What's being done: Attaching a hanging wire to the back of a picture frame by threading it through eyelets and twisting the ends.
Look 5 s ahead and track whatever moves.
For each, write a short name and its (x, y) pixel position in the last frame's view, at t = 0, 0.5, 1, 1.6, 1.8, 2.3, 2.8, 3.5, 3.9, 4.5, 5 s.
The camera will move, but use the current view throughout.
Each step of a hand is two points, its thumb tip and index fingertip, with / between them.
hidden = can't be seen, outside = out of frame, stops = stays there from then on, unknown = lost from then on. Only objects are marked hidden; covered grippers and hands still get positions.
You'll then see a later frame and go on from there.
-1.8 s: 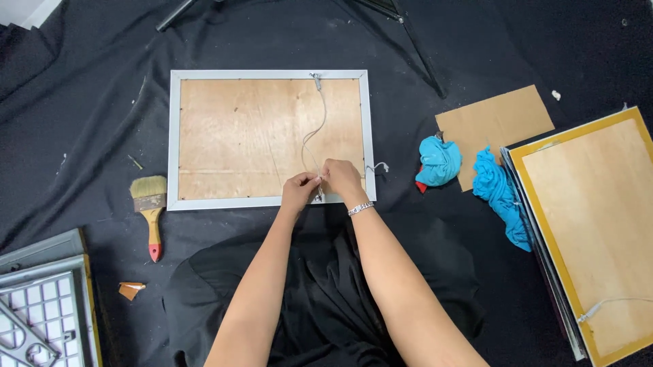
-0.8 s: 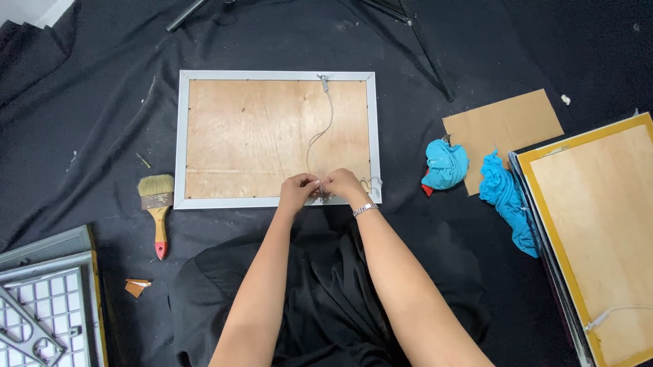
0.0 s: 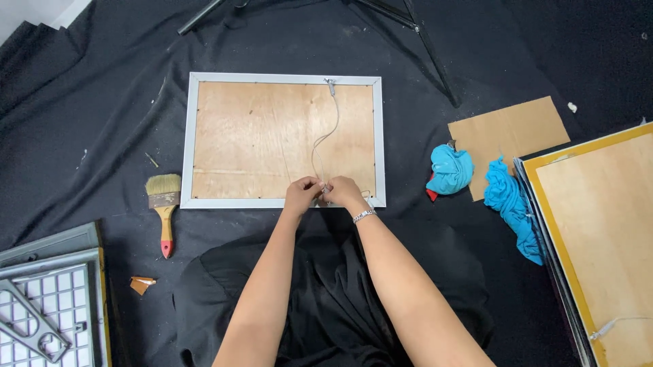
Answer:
right hand: (323, 198)/(329, 196) (326, 189)/(331, 194) (325, 180)/(331, 183) (348, 177)/(350, 182) (344, 178)/(348, 173) (325, 189)/(327, 189) (325, 195)/(326, 194) (326, 193)/(327, 193) (326, 188)/(325, 189) stops

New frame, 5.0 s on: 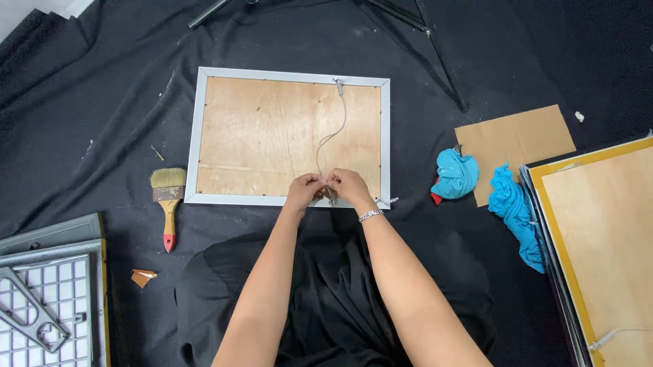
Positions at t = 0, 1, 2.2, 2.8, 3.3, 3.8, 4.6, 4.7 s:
right hand: (329, 185)/(329, 184) (330, 189)/(327, 187) (326, 172)/(328, 179) (350, 166)/(350, 157) (329, 185)/(328, 185) stops

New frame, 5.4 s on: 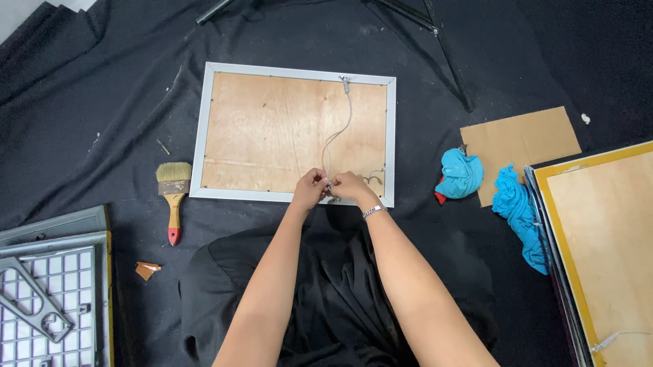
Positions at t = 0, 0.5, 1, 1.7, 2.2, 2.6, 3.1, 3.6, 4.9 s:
right hand: (333, 192)/(333, 193) (331, 189)/(336, 189) (327, 181)/(338, 193) (327, 180)/(332, 188) (353, 175)/(354, 178) (332, 189)/(330, 184) (333, 180)/(335, 185) (332, 181)/(334, 188) (329, 181)/(331, 181)

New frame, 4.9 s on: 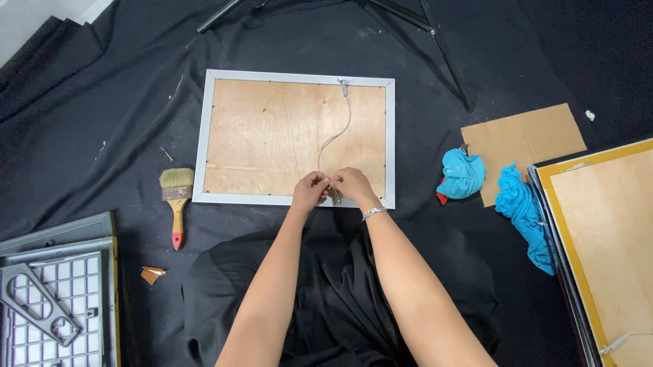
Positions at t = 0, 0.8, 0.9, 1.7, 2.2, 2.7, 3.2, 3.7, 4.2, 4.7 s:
right hand: (333, 185)/(334, 185) (332, 183)/(335, 178) (332, 182)/(337, 180) (331, 187)/(334, 189) (330, 199)/(334, 196) (329, 194)/(337, 197) (326, 189)/(334, 197) (351, 177)/(349, 183) (332, 193)/(333, 189) (334, 193)/(334, 193)

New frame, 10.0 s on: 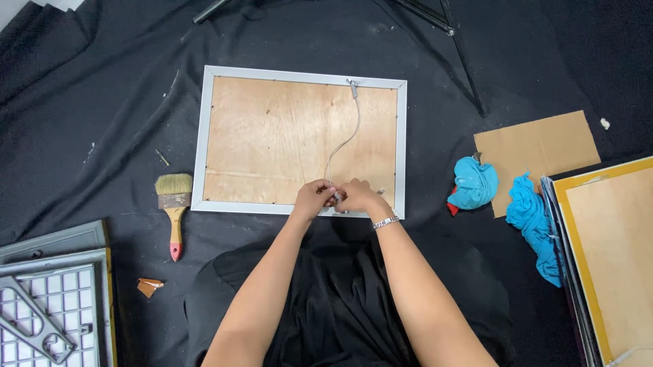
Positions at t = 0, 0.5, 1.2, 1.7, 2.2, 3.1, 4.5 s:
right hand: (336, 212)/(341, 202) (338, 207)/(345, 201) (339, 204)/(345, 204) (339, 206)/(344, 205) (346, 188)/(355, 197) (344, 200)/(342, 199) (342, 197)/(343, 196)

